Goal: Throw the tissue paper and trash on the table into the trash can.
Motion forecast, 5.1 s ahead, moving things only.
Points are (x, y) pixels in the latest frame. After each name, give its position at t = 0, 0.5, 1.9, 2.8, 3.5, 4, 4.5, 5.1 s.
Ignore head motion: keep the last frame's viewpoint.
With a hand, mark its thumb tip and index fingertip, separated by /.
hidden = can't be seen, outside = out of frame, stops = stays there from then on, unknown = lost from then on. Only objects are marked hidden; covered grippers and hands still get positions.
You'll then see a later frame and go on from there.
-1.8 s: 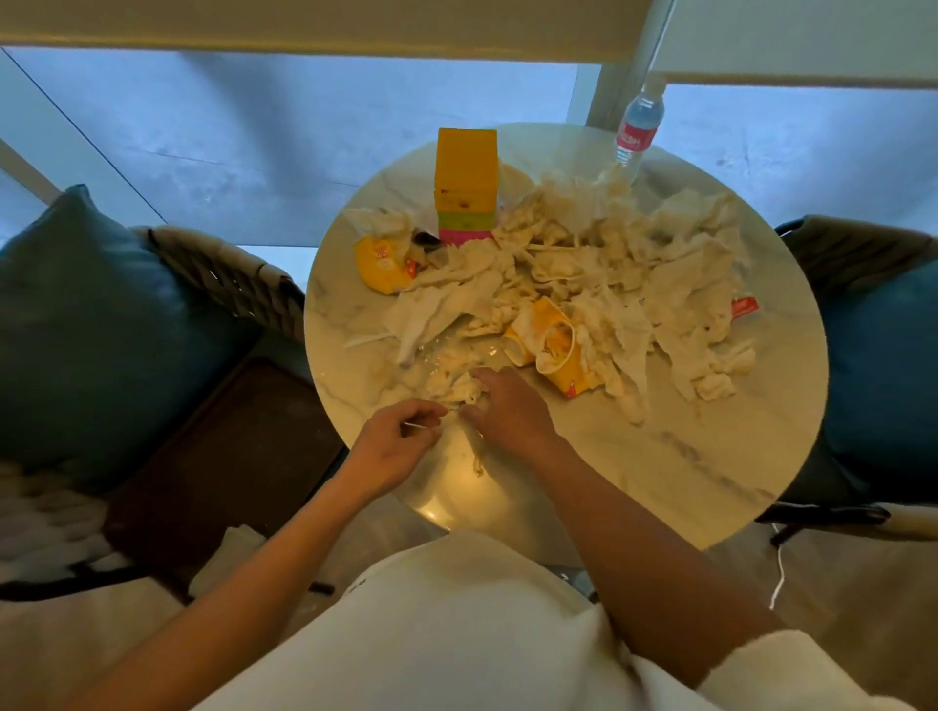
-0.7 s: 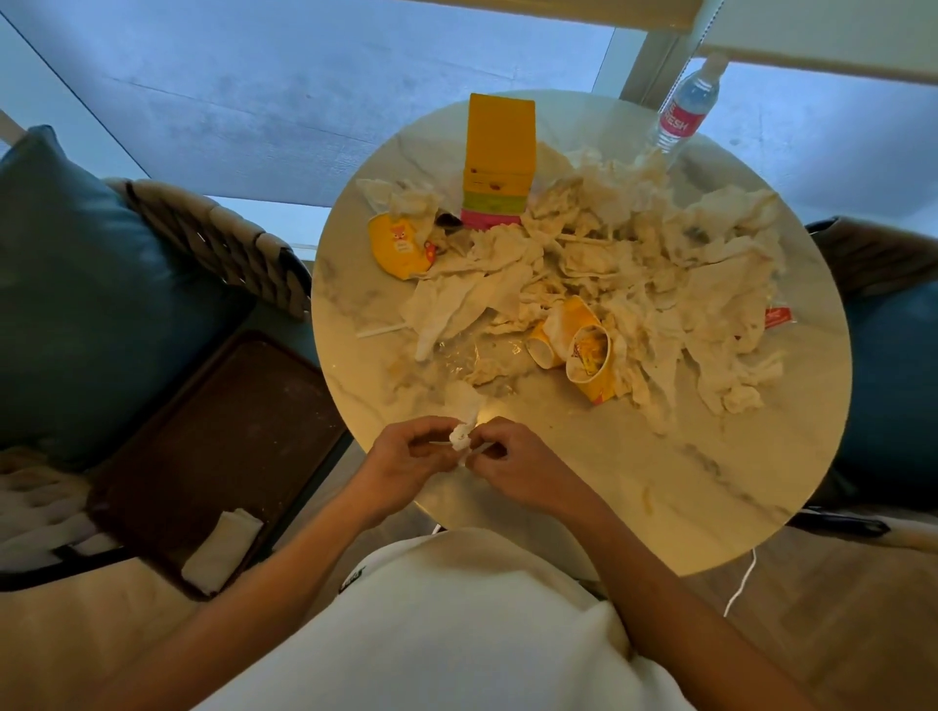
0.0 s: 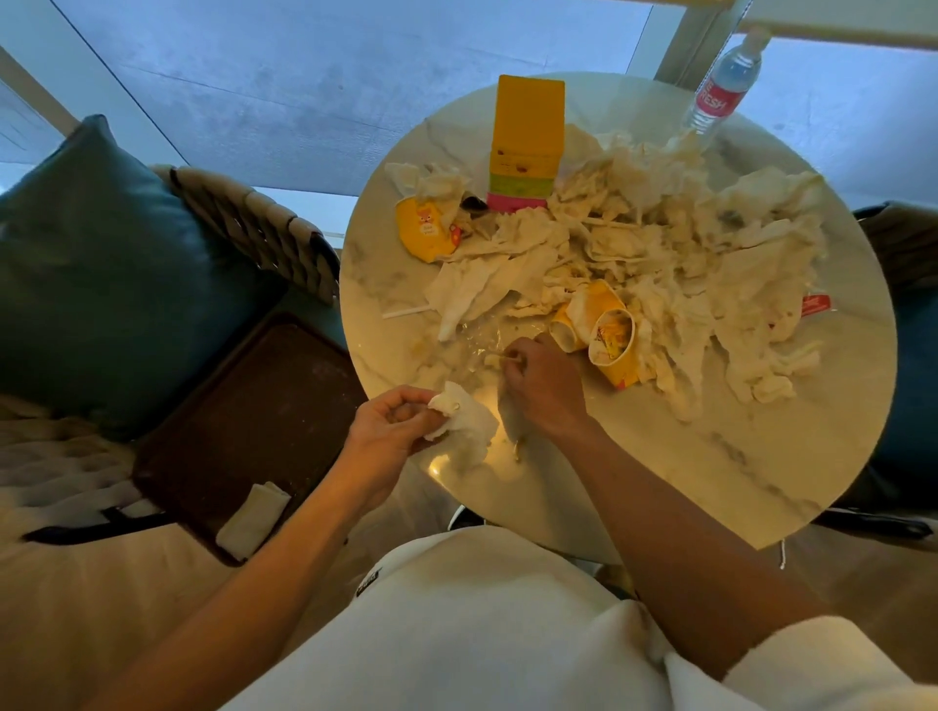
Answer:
crumpled white tissue: (462, 418) (571, 498) (738, 635) hidden hidden hidden hidden hidden
small tissue scrap: (495, 359) (683, 496) hidden hidden hidden hidden hidden hidden
long white tissue piece: (683, 384) (683, 384) (683, 384) (683, 384) (683, 384) (683, 373) (708, 447) (627, 445)
small tissue scrap: hidden hidden hidden hidden hidden hidden (750, 344) (712, 347)
left hand: (443, 411)/(444, 400) (559, 487)/(567, 478) (722, 651)/(726, 620) (743, 684)/(749, 668) (670, 452)/(687, 437) (669, 419)/(688, 403) (738, 472)/(732, 412) (642, 420)/(630, 416)
right hand: (507, 357)/(505, 358) (672, 516)/(669, 515) (731, 710)/(718, 686) (812, 690)/(802, 665) (693, 412)/(684, 387) (703, 397)/(695, 382) (754, 474)/(747, 459) (689, 385)/(679, 351)

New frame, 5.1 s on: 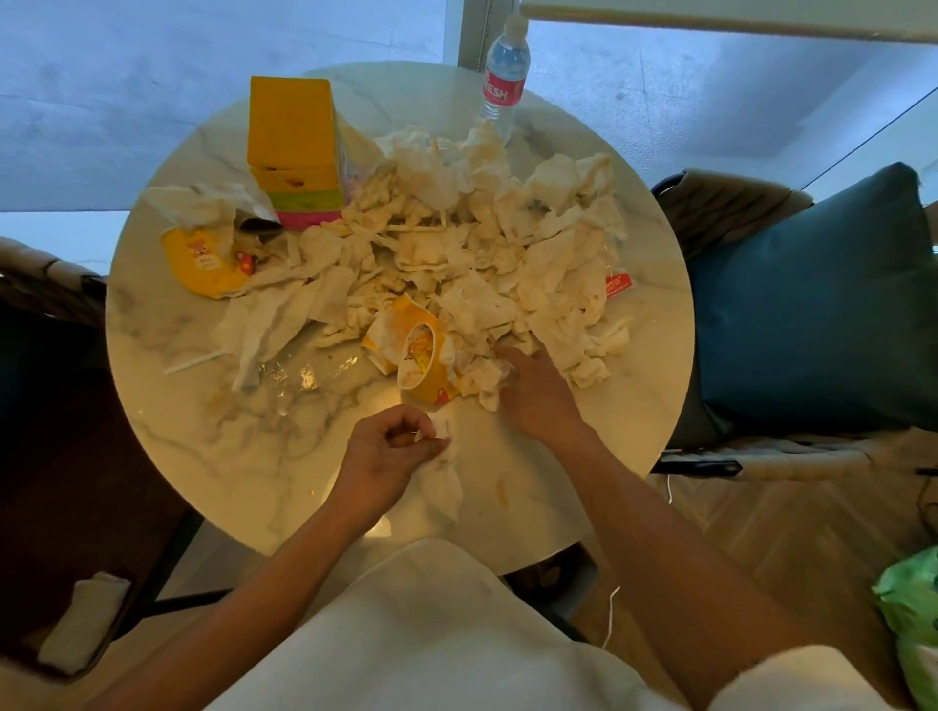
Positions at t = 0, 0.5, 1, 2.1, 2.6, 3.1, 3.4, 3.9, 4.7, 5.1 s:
long white tissue piece: (440, 466) (514, 472) (624, 604) hidden hidden hidden hidden hidden hidden hidden
small tissue scrap: (511, 349) (613, 435) (720, 651) hidden hidden hidden hidden hidden hidden hidden
small tissue wad: (589, 372) (589, 372) (589, 372) (589, 372) (589, 372) (589, 372) (596, 376) (628, 476) (623, 633) hidden
white tissue wad: (485, 383) (485, 383) (485, 383) (485, 383) (485, 383) (485, 383) (485, 383) (533, 476) (607, 620) (585, 595)
left hand: (444, 442)/(433, 440) (520, 503)/(527, 466) (646, 603)/(652, 581) (596, 607)/(591, 594) (586, 607)/(591, 593) (511, 482)/(516, 467) (501, 418)/(514, 402) (494, 402)/(508, 396) (613, 625)/(615, 619) (590, 626)/(590, 597)
right hand: (505, 386)/(496, 352) (609, 434)/(607, 422) (698, 635)/(695, 623) (634, 643)/(626, 630) (642, 582)/(633, 559) (596, 384)/(605, 360) (596, 381)/(590, 371) (633, 476)/(633, 470) (638, 646)/(624, 635) (608, 634)/(599, 618)

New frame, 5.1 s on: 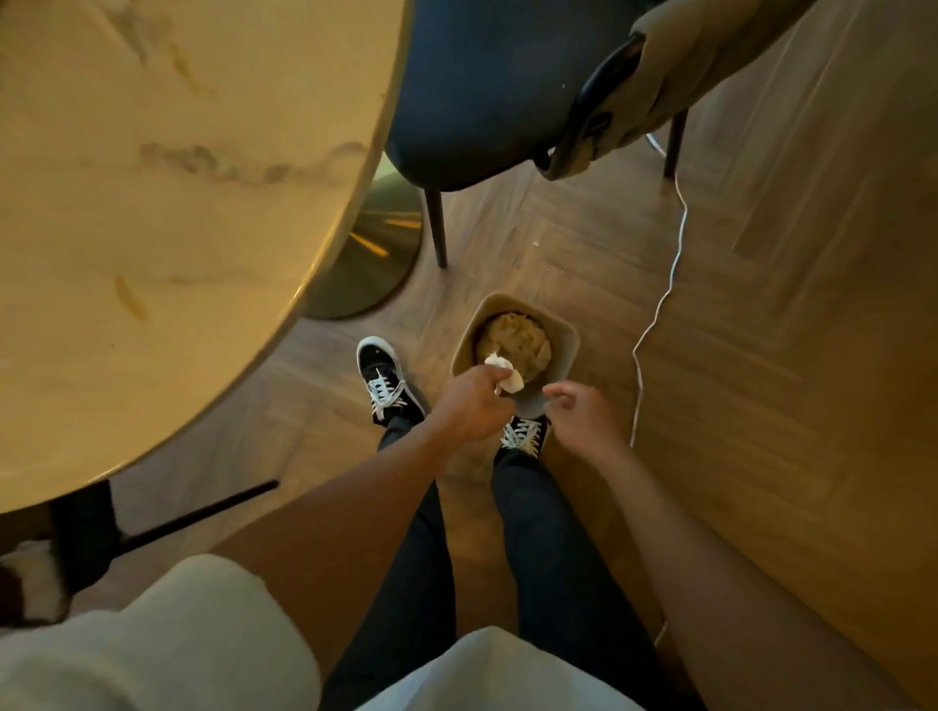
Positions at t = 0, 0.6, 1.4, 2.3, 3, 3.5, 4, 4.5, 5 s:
torn white tissue with a pointed tail: outside outside (222, 14) (382, 222) (482, 365) (492, 374) (454, 365) (442, 374) (442, 374)
small twisted tissue: outside outside outside (471, 299) (552, 383) hidden hidden hidden hidden
left hand: (509, 408)/(514, 372) (425, 386)/(442, 355) outside (167, 162)/(168, 169) (487, 394)/(495, 369) (518, 383)/(522, 361) (433, 426)/(455, 409) outside outside
right hand: (550, 405)/(540, 390) (489, 363)/(479, 343) outside (482, 308)/(476, 308) (557, 400)/(550, 381) (568, 382)/(564, 366) (517, 373)/(514, 351) (132, 137)/(120, 127) outside

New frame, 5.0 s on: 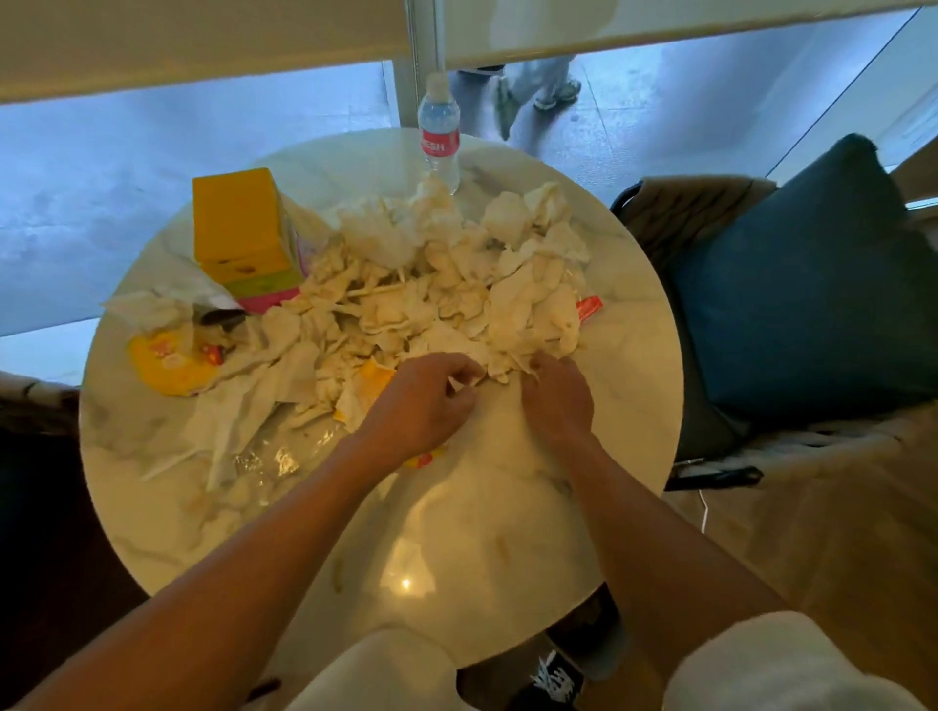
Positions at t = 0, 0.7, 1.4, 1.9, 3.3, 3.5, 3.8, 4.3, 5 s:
torn white tissue with a pointed tail: (496, 603) (496, 603) (496, 603) (496, 603) (496, 603) (501, 615) (514, 622) (599, 650) hidden
broad white tissue piece: (528, 359) (556, 443) outside outside hidden hidden hidden hidden hidden
torn white tissue piece: (488, 364) (478, 338) (637, 631) (609, 693) hidden hidden hidden hidden hidden
left hand: (473, 384)/(480, 371) (469, 321)/(479, 309) (661, 657)/(683, 648) outside/(636, 705) unknown
right hand: (528, 372)/(533, 359) (576, 460)/(574, 470) outside outside (568, 630)/(567, 623) (566, 632)/(564, 625) (556, 651)/(554, 636) (590, 660)/(587, 658) (615, 707)/(610, 691)

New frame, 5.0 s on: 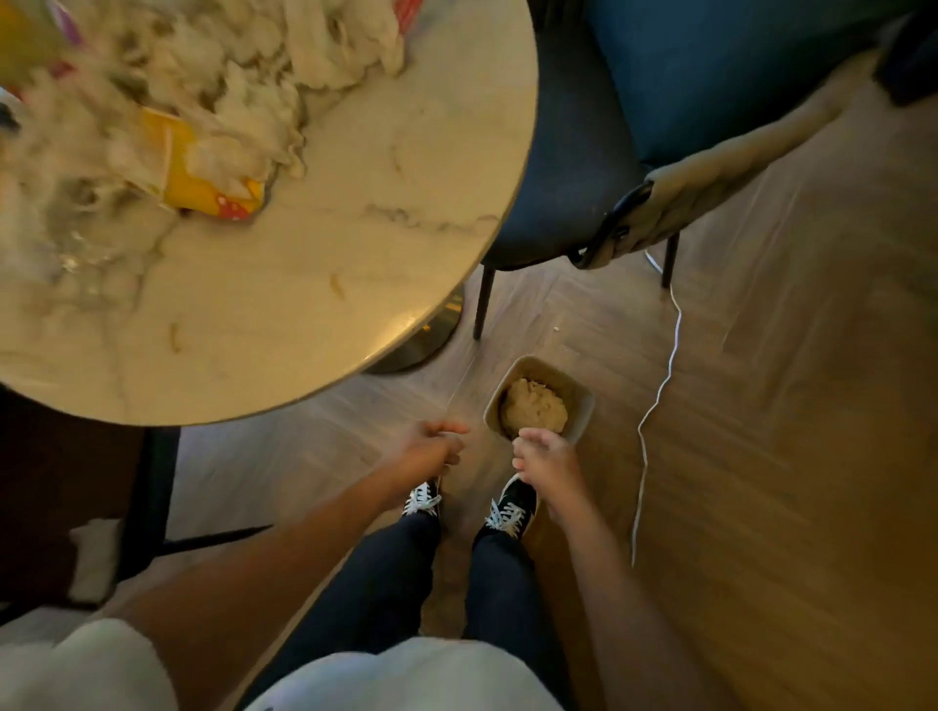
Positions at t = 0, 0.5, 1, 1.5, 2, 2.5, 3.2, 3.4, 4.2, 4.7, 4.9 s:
yellow paper cup: (210, 179) (210, 179) (210, 179) (204, 174) (253, 222) (451, 331) (509, 414) (523, 430) (532, 399) stops
crumpled white napkin: (226, 158) (226, 158) (226, 158) (203, 147) (282, 181) (527, 343) (551, 396) hidden hidden hidden hidden
left hand: (463, 441)/(471, 431) (353, 445)/(364, 431) (116, 254)/(117, 230) (152, 175)/(152, 168) (163, 224)/(132, 211) (394, 322)/(375, 266) (514, 381)/(521, 380) (526, 398)/(531, 396) (479, 407)/(489, 399) (298, 371)/(309, 360) (198, 328)/(202, 318)
right hand: (515, 441)/(515, 432) (434, 356)/(428, 346) (229, 230)/(230, 197) (193, 160)/(183, 170) (294, 195)/(294, 170) (564, 359)/(545, 348) (548, 408)/(560, 400) (540, 412)/(534, 418) (535, 404)/(535, 402) (380, 267)/(380, 259) (277, 203)/(288, 191)

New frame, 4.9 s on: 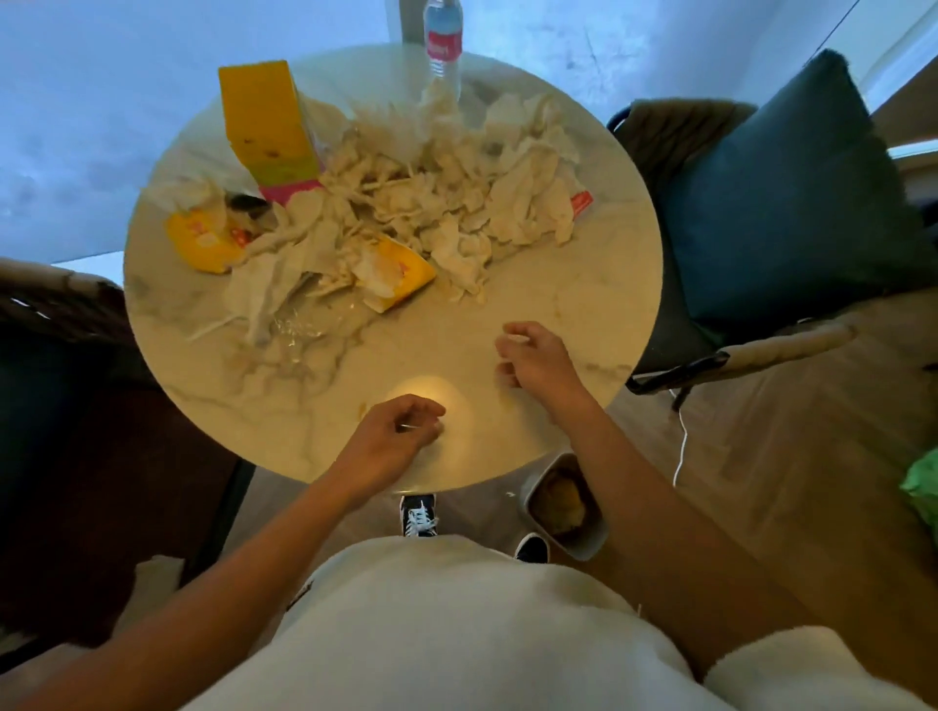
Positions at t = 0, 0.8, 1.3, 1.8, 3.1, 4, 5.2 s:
stained white tissue: (463, 265) (408, 332) (374, 355) (387, 364) (562, 472) (583, 513) hidden
small white tissue piece: hidden (443, 265) (443, 265) (455, 278) (645, 498) hidden hidden
left hand: (438, 424)/(447, 418) (388, 348)/(387, 299) (355, 329)/(352, 313) (376, 338)/(367, 336) (576, 458)/(588, 450) (587, 511)/(595, 505) (525, 463)/(538, 453)
right hand: (500, 340)/(501, 329) (401, 350)/(392, 346) (433, 284)/(450, 251) (470, 293)/(469, 278) (651, 508)/(649, 501) (600, 514)/(601, 501) (580, 431)/(574, 423)

